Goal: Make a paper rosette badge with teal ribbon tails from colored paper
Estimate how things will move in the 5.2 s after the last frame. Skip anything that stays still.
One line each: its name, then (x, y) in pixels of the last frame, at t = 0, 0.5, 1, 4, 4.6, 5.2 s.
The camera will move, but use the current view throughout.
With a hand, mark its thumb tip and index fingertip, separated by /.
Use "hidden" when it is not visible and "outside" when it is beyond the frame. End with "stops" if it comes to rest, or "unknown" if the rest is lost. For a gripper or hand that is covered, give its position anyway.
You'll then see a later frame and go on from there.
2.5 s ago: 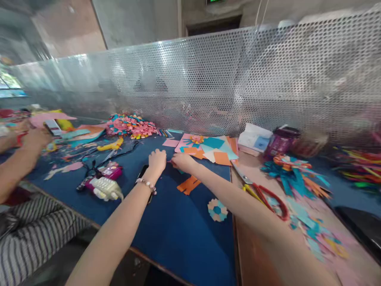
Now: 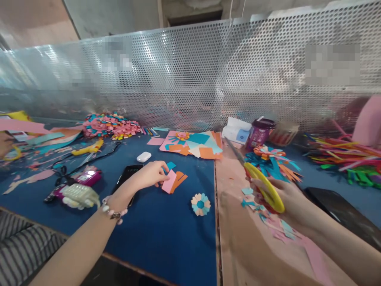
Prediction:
pink paper piece: (169, 181) (169, 180) (177, 168) (196, 168) (199, 173) (200, 174)
red and yellow scissors: (255, 176) (235, 184) (229, 190) hidden (251, 211) (250, 210)
left hand: (171, 178)/(169, 174) (171, 177)/(171, 172) (177, 169)/(176, 168) (197, 172)/(196, 173) (199, 177)/(199, 175) (199, 178)/(199, 178)
right hand: (253, 182)/(248, 185) (241, 192)/(239, 186) (235, 198)/(236, 193) unknown

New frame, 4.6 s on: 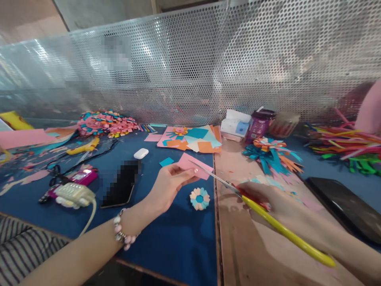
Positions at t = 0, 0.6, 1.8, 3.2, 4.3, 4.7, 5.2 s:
right hand: (247, 209)/(236, 200) (249, 207)/(234, 196) (246, 207)/(233, 195) (249, 207)/(252, 212) (241, 205)/(243, 205) (240, 210)/(240, 206) (238, 210)/(241, 207)

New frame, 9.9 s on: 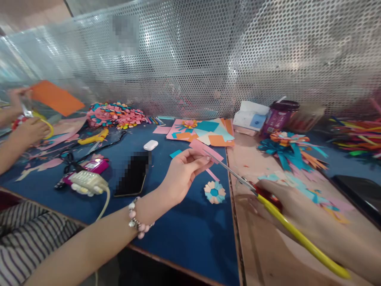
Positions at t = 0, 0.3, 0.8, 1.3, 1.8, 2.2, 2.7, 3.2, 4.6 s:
pink paper piece: (207, 152) (207, 152) (209, 153) (209, 152) (210, 153) (211, 154) (214, 156) (218, 158) (224, 163)
left hand: (209, 158)/(206, 155) (210, 161)/(206, 157) (212, 161)/(206, 157) (212, 161)/(206, 157) (212, 161)/(207, 158) (214, 163)/(209, 160) (214, 157)/(217, 160) (215, 161)/(216, 165) (216, 162)/(223, 170)
right hand: (252, 199)/(261, 204) (253, 202)/(262, 207) (255, 202)/(264, 207) (255, 201)/(263, 206) (256, 202)/(263, 207) (260, 203)/(265, 208) (261, 201)/(272, 206) (261, 204)/(271, 204) (255, 204)/(269, 206)

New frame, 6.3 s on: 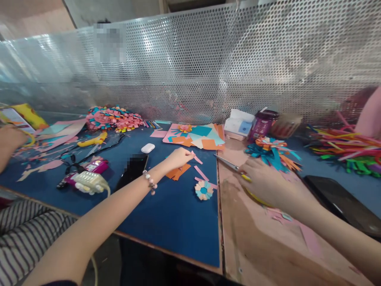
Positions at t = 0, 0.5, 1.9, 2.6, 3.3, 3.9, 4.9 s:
red and yellow scissors: (244, 174) (253, 178) stops
left hand: (196, 156)/(190, 163) (196, 167)/(201, 167) (228, 242)/(248, 247) (231, 258)/(234, 253) (230, 257)/(233, 253) (223, 224)/(227, 223) (195, 166)/(192, 167)
right hand: (237, 177)/(243, 182) (211, 184)/(220, 187) (184, 167)/(193, 179) (123, 187)/(144, 201) (121, 185)/(143, 202) (169, 153)/(184, 165) (217, 174)/(216, 173)

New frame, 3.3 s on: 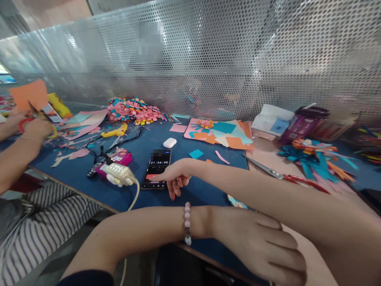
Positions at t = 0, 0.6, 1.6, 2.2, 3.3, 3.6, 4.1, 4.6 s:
narrow pink paper strip: (233, 176) (233, 176) (233, 176) (233, 176) (233, 175) (233, 176) (241, 176) (243, 172)
left hand: outside/(292, 277) (278, 242)/(280, 239) (226, 166)/(221, 166) (224, 164)/(220, 167) (229, 171)/(227, 170) (228, 169)/(229, 169) (238, 169)/(236, 166) (237, 168)/(237, 165)
right hand: (150, 180)/(172, 200) (206, 151)/(220, 166) (251, 177)/(248, 175) (251, 178)/(247, 176) (251, 185)/(236, 179) (251, 185)/(236, 179) (247, 178)/(244, 181) (249, 176)/(243, 177)

